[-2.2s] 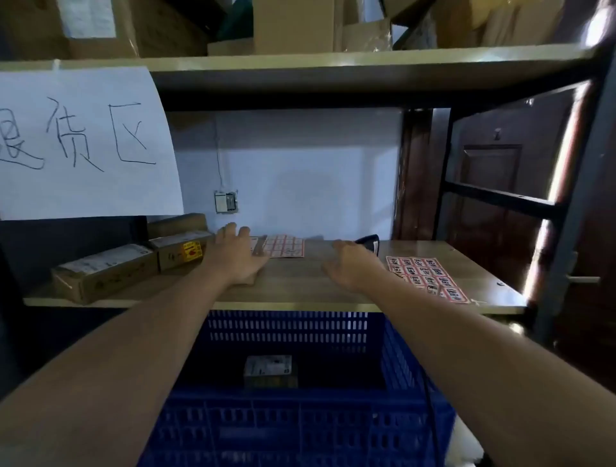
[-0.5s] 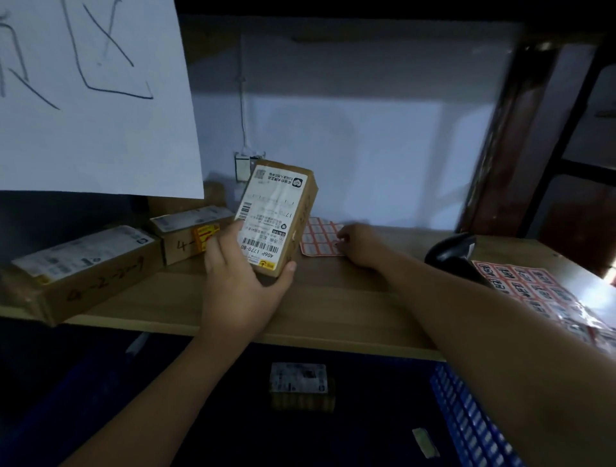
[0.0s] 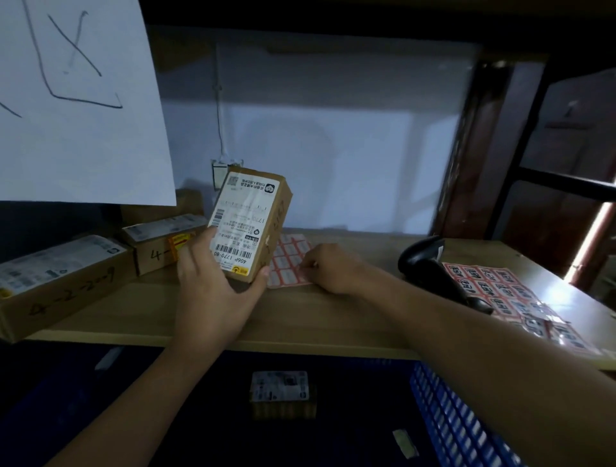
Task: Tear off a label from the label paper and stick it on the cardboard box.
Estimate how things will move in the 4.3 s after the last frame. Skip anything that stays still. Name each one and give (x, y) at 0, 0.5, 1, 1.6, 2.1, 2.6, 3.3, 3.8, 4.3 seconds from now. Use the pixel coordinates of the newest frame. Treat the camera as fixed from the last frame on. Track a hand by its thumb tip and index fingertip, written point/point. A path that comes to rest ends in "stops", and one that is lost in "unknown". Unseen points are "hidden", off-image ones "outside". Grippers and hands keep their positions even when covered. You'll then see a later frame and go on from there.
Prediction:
small cardboard box with shipping label: (249, 224) (268, 245) stops
sheet of red-bordered white labels: (290, 261) (293, 271) (296, 271) (300, 271) stops
left hand: (267, 272)/(216, 226) (278, 284)/(238, 244) (277, 285)/(234, 245) (278, 285)/(236, 243) stops
right hand: (301, 267)/(301, 270) (290, 274)/(302, 273) (301, 271)/(310, 265) (307, 276)/(311, 267) (308, 279)/(313, 272) (306, 276)/(315, 264) (308, 276)/(318, 264) (309, 275)/(321, 264) (310, 273)/(310, 263)

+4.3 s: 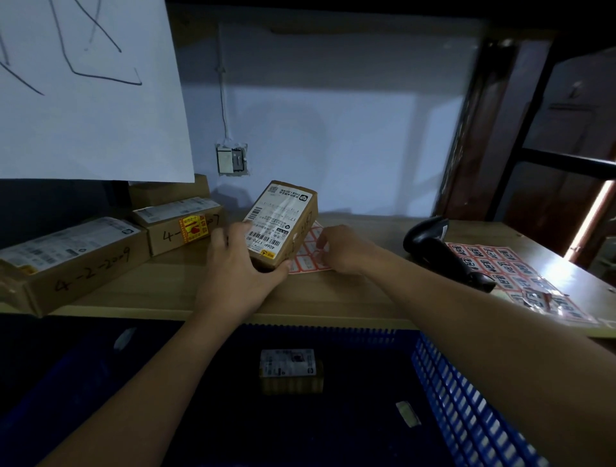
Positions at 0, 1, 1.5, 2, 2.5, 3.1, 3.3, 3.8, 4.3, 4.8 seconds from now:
small cardboard box with shipping label: (280, 224) (267, 213) (275, 229) (275, 230) (272, 207) (314, 205) (313, 206) (316, 226) (275, 219) (251, 214)
sheet of red-bordered white labels: (310, 250) (305, 267) (315, 269) stops
red-bordered sticker with black characters: hidden (322, 282) (320, 278) (327, 243) (332, 236) (356, 205) (362, 191) (355, 205) (364, 216) (323, 281)
left hand: (289, 262)/(250, 220) (280, 250)/(237, 214) (288, 270)/(248, 220) (288, 271)/(249, 220) (282, 260)/(241, 205) (313, 261)/(267, 190) (304, 264)/(270, 188) (305, 242)/(269, 202) (274, 217)/(242, 200) (239, 206)/(225, 200)
right hand: (318, 252)/(317, 243) (318, 290)/(309, 271) (320, 271)/(330, 279) (342, 229)/(339, 238) (345, 229)/(342, 225) (367, 204)/(369, 190) (375, 187)/(373, 185) (365, 211)/(364, 212) (376, 222)/(372, 221) (328, 275)/(326, 272)

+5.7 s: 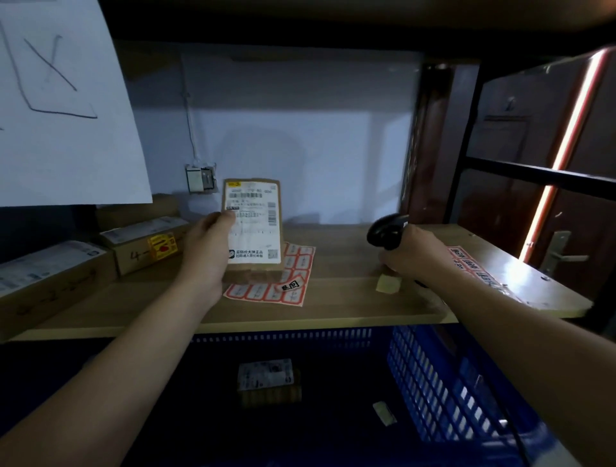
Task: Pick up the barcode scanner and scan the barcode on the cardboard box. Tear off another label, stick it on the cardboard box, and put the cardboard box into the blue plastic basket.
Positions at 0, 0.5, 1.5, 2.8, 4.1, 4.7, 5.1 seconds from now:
small cardboard box with shipping label: (253, 227) (281, 270) (265, 213) (260, 208) (247, 215) stops
black handheld barcode scanner: (397, 241) (369, 219) (378, 219) (327, 219) (364, 250) (380, 262) (380, 262)
left hand: (234, 212)/(239, 212) (278, 248)/(250, 236) (270, 267)/(252, 229) (271, 265)/(251, 233) (264, 266)/(234, 235) stops
right hand: (388, 256)/(396, 244) (355, 224)/(359, 227) (353, 212)/(353, 223) (302, 209)/(302, 228) (358, 265)/(373, 248) (305, 261)/(305, 258) (289, 285)/(293, 280)

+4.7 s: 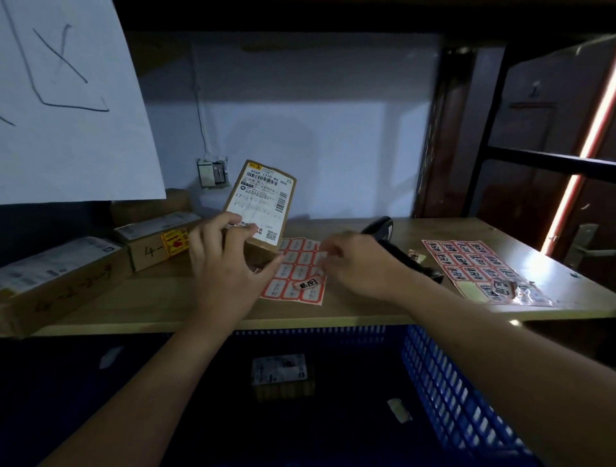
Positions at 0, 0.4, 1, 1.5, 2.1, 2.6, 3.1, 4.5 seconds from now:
small cardboard box with shipping label: (260, 209) (257, 209) (264, 208) (271, 206) (266, 201) (276, 201) (304, 207) (295, 392)
red-bordered sticker with black characters: (308, 283) (303, 284) (297, 208) (273, 214) (268, 214) (279, 224) (308, 230) hidden
left hand: (281, 259)/(248, 228) (280, 257)/(248, 227) (283, 259)/(255, 229) (287, 259)/(258, 231) (280, 254)/(252, 231) (285, 219)/(251, 190) (296, 213)/(281, 202) (273, 416)/(274, 391)
right hand: (319, 257)/(320, 254) (304, 281)/(308, 276) (304, 211)/(304, 215) (283, 209)/(280, 213) (270, 207)/(304, 188) (285, 217)/(307, 196) (324, 207)/(327, 200) (307, 417)/(280, 372)

